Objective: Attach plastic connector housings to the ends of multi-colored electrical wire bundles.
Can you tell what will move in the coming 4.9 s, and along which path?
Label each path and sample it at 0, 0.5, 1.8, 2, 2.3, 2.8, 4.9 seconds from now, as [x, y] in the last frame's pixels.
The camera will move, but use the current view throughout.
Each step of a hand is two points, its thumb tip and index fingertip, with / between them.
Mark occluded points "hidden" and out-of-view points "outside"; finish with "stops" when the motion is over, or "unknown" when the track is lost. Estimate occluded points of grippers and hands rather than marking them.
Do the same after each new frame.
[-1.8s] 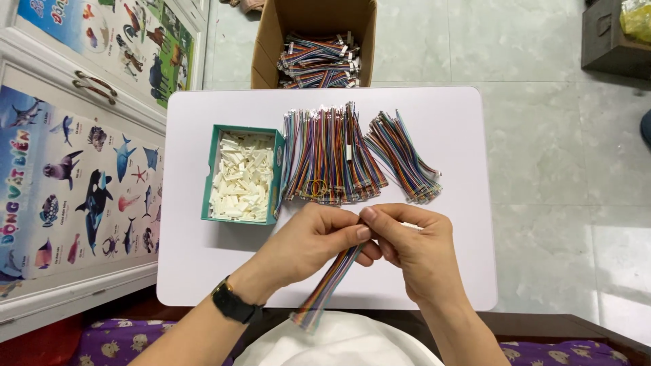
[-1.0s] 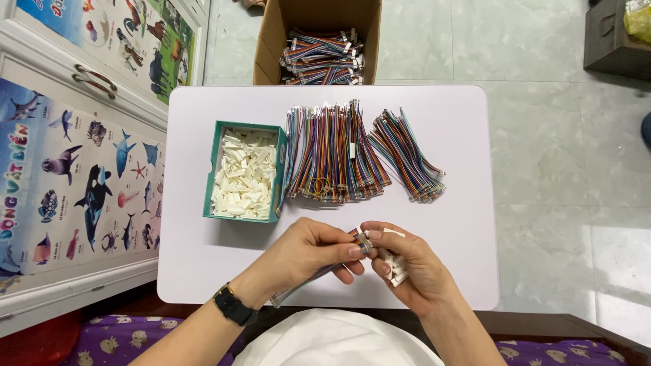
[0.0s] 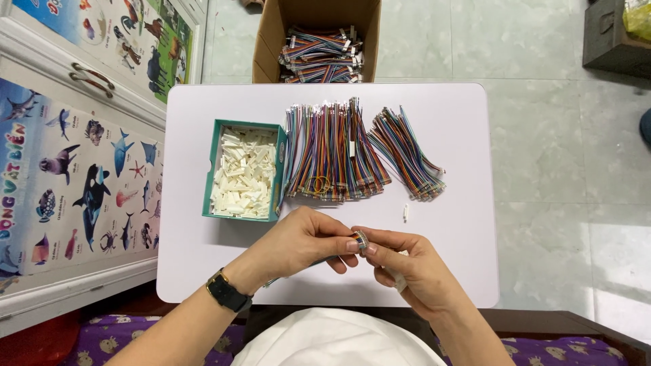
multi-colored wire bundle: [314, 263] [306, 266] [307, 269] [310, 270] [320, 271] [354, 251] [319, 250]
handful of white connector housings: [398, 280] [405, 278] [400, 278] [400, 278] [399, 256] [400, 256] hidden
white connector housing: [363, 242] [369, 251] [367, 259] [367, 255] [365, 252] [364, 249] [362, 239]
left hand: [354, 247]/[361, 251] [354, 263]/[355, 271] [352, 266]/[352, 275] [354, 264]/[355, 272] [356, 264]/[353, 274] [356, 262]/[352, 275] [343, 133]/[355, 135]
right hand: [369, 247]/[355, 236] [381, 252]/[365, 243] [374, 264]/[368, 257] [374, 260]/[368, 254] [371, 257]/[368, 251] [368, 259]/[364, 250] [457, 314]/[425, 304]

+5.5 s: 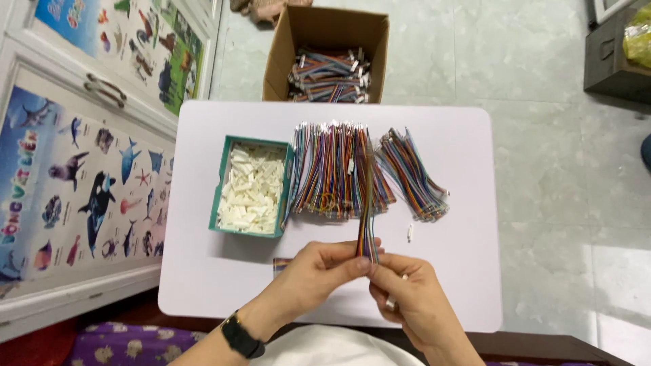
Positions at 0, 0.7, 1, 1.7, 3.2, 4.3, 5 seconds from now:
multi-colored wire bundle: [366, 208] [338, 274] [345, 294] [340, 297] [309, 295] [314, 290] [337, 285]
white connector housing: hidden hidden hidden hidden [373, 286] [370, 274] [365, 267]
left hand: [365, 267]/[381, 253] [357, 223]/[368, 224] [378, 258]/[384, 260] [372, 257]/[381, 267] [355, 298]/[356, 307] [356, 290]/[354, 298] [357, 283]/[358, 292]
right hand: [369, 266]/[357, 272] [380, 282]/[369, 269] [396, 228]/[382, 244] [377, 236]/[370, 237] [383, 285]/[371, 279] [378, 277]/[373, 267] [372, 276]/[367, 267]

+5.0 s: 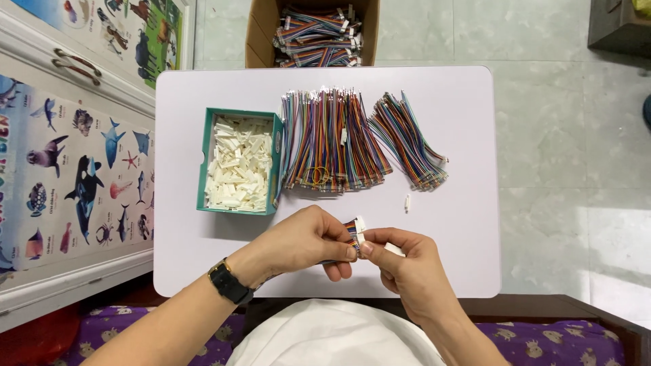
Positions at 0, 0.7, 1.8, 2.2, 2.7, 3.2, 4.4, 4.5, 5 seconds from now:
multi-colored wire bundle: [331, 260] [356, 245] [338, 235] [320, 236] [320, 236] [320, 236] hidden hidden hidden
multi-colored wire bundle: hidden hidden hidden hidden [350, 158] [353, 164] [337, 267] stops
handful of white connector housings: [394, 249] [393, 246] [391, 237] [387, 242] [382, 251] [381, 266] [408, 245] [408, 247] [411, 251]
white connector housing: [360, 242] [364, 241] [359, 231] [350, 223] hidden hidden hidden hidden hidden
left hand: [351, 257]/[352, 266] [354, 249]/[349, 264] [348, 241]/[339, 250] [348, 180]/[346, 160] [355, 216]/[358, 210] [359, 219]/[372, 231] [370, 230]/[375, 230] [370, 230]/[376, 231] [370, 230]/[374, 236]
right hand: [367, 250]/[361, 242] [369, 247]/[362, 239] [364, 233]/[359, 227] [384, 204]/[372, 216] [361, 213]/[356, 224] [368, 224]/[365, 244] [381, 194]/[378, 213] [384, 193]/[378, 216] [380, 192]/[385, 224]

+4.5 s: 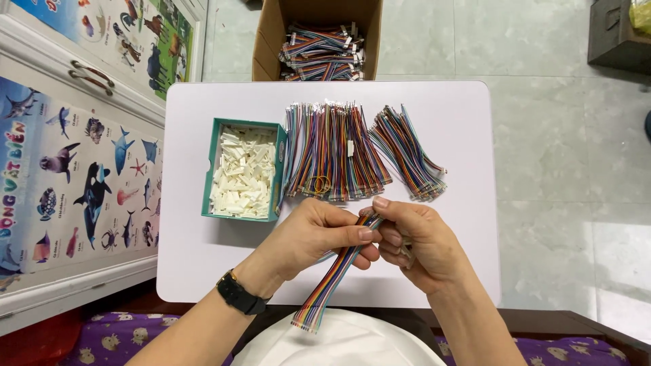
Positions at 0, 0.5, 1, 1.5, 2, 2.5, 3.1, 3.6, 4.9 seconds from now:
multi-colored wire bundle: [335, 272] [331, 272] [331, 277] [322, 268] [320, 268] [315, 259] [317, 258] [356, 244] [342, 235]
handful of white connector housings: [406, 252] [409, 255] [406, 258] [403, 261] [409, 267] [415, 275] [414, 278] [405, 246] hidden
white connector housing: hidden hidden hidden [372, 234] [370, 240] [374, 248] [373, 247] [370, 240] [364, 231]
left hand: [369, 235]/[375, 236] [369, 235]/[372, 241] [370, 228]/[376, 240] [358, 244]/[365, 245] [360, 247]/[369, 250] [356, 259]/[358, 266] [357, 260]/[357, 266] [358, 254]/[349, 265] [352, 242]/[343, 249]
right hand: [383, 199]/[377, 221] [379, 198]/[383, 229] [374, 207]/[365, 211] [380, 233]/[370, 220] [370, 244]/[354, 249] [384, 247]/[368, 239] [382, 246]/[365, 241] [377, 245]/[372, 238] [369, 235]/[363, 228]

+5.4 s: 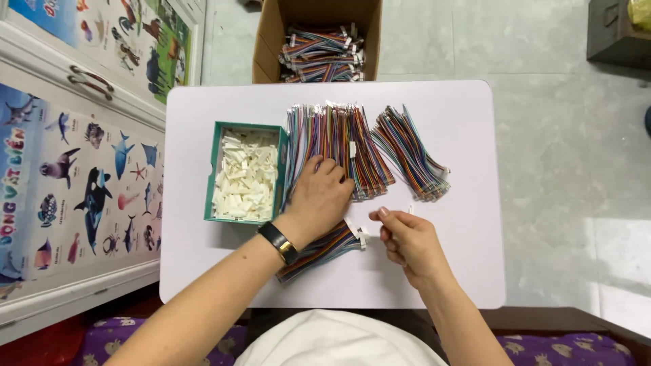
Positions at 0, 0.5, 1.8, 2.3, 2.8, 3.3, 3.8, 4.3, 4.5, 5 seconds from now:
multi-colored wire bundle: hidden [354, 177] [346, 193] [341, 197] [336, 257] [346, 275] [348, 273] [340, 264] [336, 271] [328, 266]
handful of white connector housings: hidden hidden hidden hidden hidden [416, 267] [405, 267] [409, 274] [405, 268] [397, 255]
left hand: [346, 194]/[348, 181] [356, 218]/[355, 239] [364, 235]/[373, 234] [351, 211]/[363, 217] [362, 216]/[372, 216] [373, 244]/[369, 257] [373, 248]/[379, 248] [367, 233]/[378, 237] [369, 239]/[378, 243] [356, 240]/[368, 240]
right hand: [381, 209]/[374, 218] [355, 224]/[356, 233] [369, 248]/[364, 253] [359, 258]/[359, 263] [390, 247]/[374, 254] [393, 217]/[371, 224] [386, 218]/[375, 227] [386, 220]/[375, 218] [382, 216]/[367, 223] [410, 238]/[374, 213]

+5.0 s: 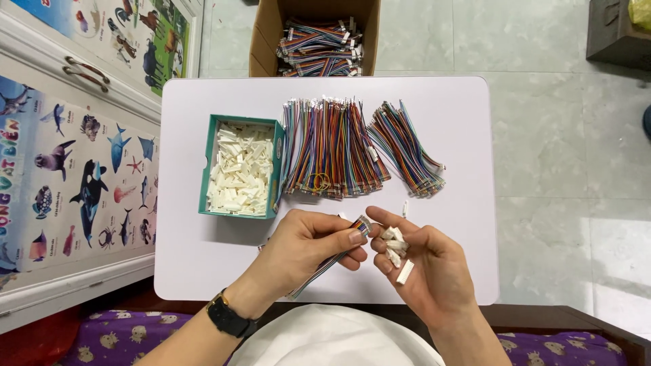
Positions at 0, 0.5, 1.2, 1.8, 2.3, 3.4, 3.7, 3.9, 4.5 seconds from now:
multi-colored wire bundle: [328, 263] [325, 280] [306, 274] [308, 271] [318, 271] [343, 239] [341, 240] [340, 241] [319, 244]
handful of white connector housings: [397, 253] [404, 266] [415, 284] [415, 268] [414, 256] [404, 245] [397, 246] [396, 243] [392, 235]
white connector housing: hidden [373, 253] [373, 260] [374, 260] [375, 253] [371, 238] [366, 238] [357, 239] [355, 229]
left hand: [356, 237]/[368, 237] [360, 262]/[369, 264] [353, 270]/[355, 280] [354, 272]/[356, 278] [362, 268]/[356, 278] [354, 246]/[345, 256] [357, 246]/[351, 259] [339, 233]/[338, 231] [371, 182]/[376, 171]
right hand: [411, 236]/[374, 210] [369, 266]/[354, 267] [385, 263]/[370, 253] [385, 265]/[376, 255] [381, 258]/[377, 250] [376, 245]/[371, 236] [372, 241]/[366, 237] [391, 226]/[387, 235] [390, 192]/[369, 207]

